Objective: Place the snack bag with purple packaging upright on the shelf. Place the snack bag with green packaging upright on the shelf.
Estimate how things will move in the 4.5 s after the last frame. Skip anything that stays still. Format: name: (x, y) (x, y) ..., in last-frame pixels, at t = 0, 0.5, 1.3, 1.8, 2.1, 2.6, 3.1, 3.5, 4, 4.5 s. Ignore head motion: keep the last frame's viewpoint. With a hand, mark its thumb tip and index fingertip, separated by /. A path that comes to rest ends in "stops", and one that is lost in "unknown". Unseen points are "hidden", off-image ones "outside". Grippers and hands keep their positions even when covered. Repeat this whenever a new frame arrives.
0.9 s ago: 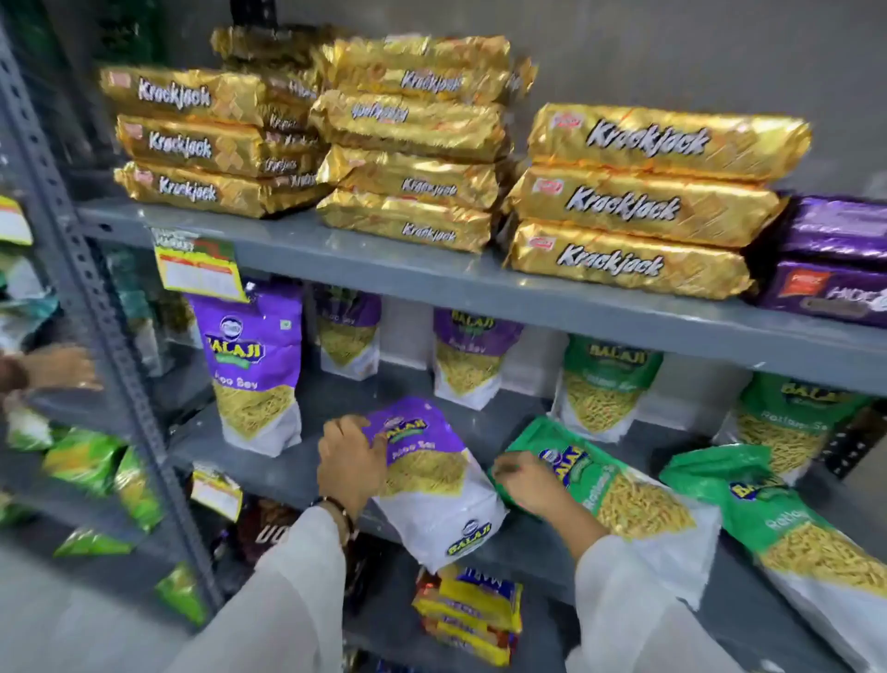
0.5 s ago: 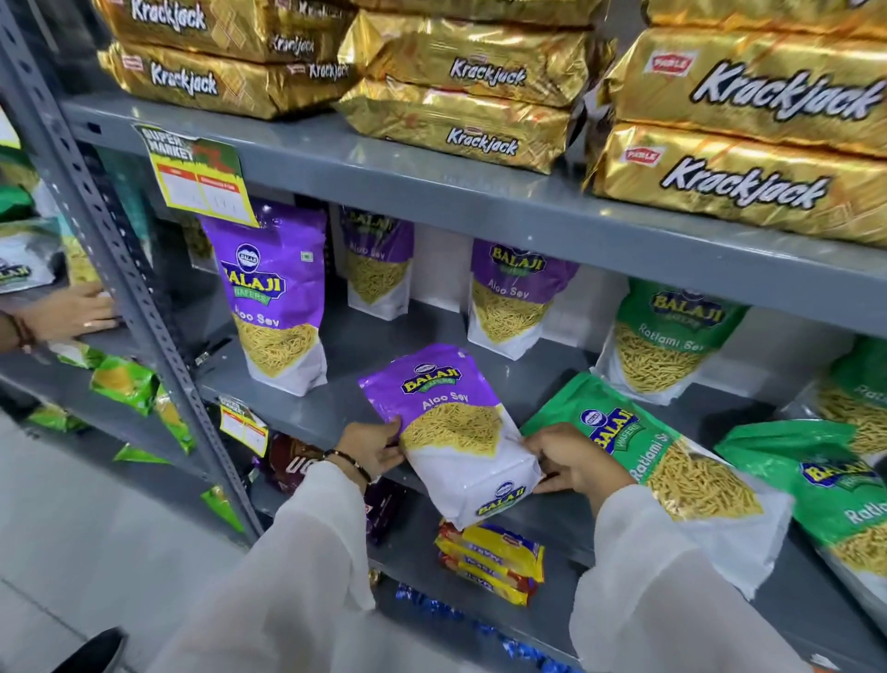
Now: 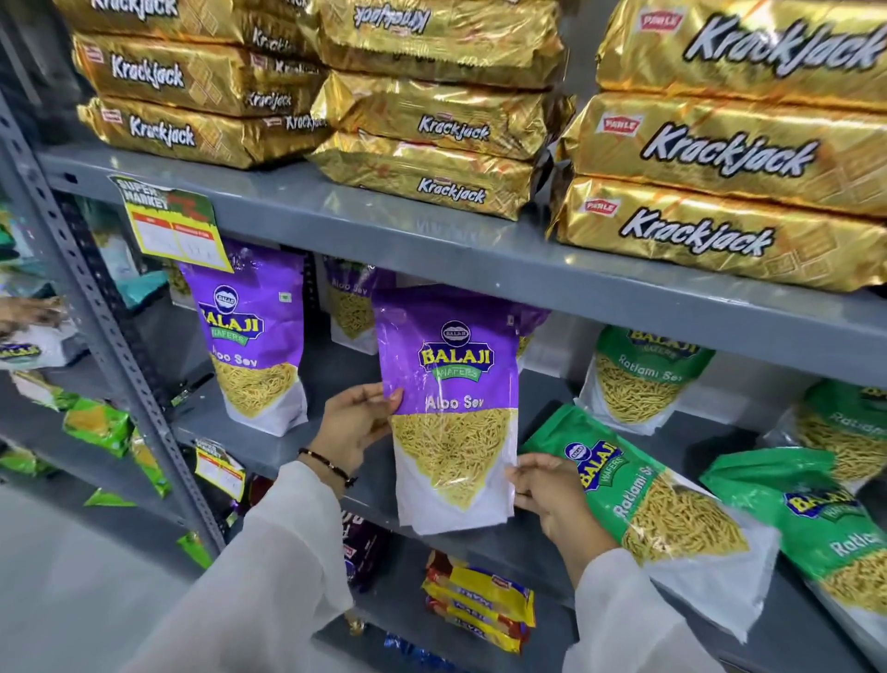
purple Aloo Sev snack bag: (452, 409) (450, 385) (439, 387) stops
green Ratlami Sev snack bag: (657, 511) (657, 511) (637, 506) (646, 510) (651, 467) (655, 450) (666, 447) stops
green Ratlami Sev snack bag: (825, 541) (825, 541) (825, 541) (825, 541) (825, 541) (825, 541) (825, 541) (806, 552) (784, 554) (836, 509)
left hand: (403, 398)/(402, 391) (393, 374)/(397, 367) (573, 509)/(571, 523) (584, 497)/(578, 490) (581, 427)/(597, 428) (593, 409)/(597, 411) (605, 446)/(595, 454) (840, 566)/(839, 554) (791, 543)/(802, 544) (864, 499)/(881, 492)
right hand: (506, 472)/(514, 466) (488, 456)/(487, 446) (702, 493)/(690, 495) (709, 519)/(709, 511) (715, 524)/(723, 515) (695, 519)/(707, 516) (737, 525)/(741, 497) outside outside outside

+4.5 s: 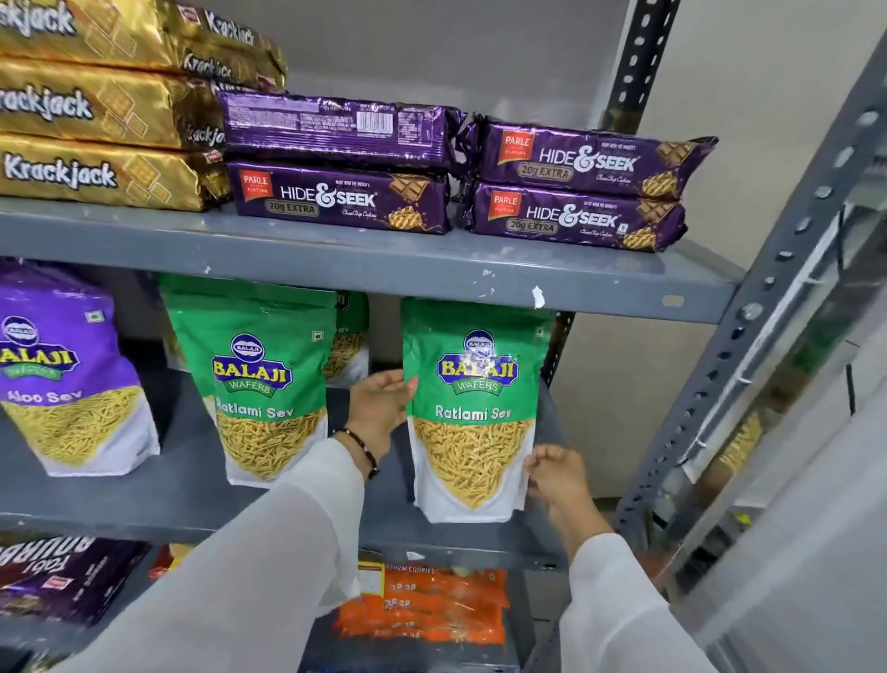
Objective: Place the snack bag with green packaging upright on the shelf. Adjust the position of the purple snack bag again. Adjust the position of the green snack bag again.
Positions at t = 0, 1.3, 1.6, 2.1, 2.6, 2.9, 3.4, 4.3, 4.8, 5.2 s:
purple Aloo Sev snack bag: (62, 372) (62, 372) (62, 372) (80, 367) (69, 367) (69, 369) (46, 376) stops
green Ratlami Sev snack bag: (474, 409) (508, 428) stops
left hand: (414, 386)/(418, 378) (243, 449)/(243, 434) (20, 430)/(17, 415) (1, 401)/(26, 382) outside/(32, 389) outside/(32, 391) outside (193, 484)/(220, 436) (177, 466)/(200, 420) (342, 474)/(360, 437)
right hand: (530, 467)/(528, 460) (375, 465)/(369, 451) (125, 445)/(165, 434) (95, 420)/(123, 404) (77, 428)/(83, 415) (78, 428)/(84, 415) (123, 447)/(144, 425) (279, 462)/(297, 424) (304, 454)/(333, 419) (501, 463)/(506, 452)

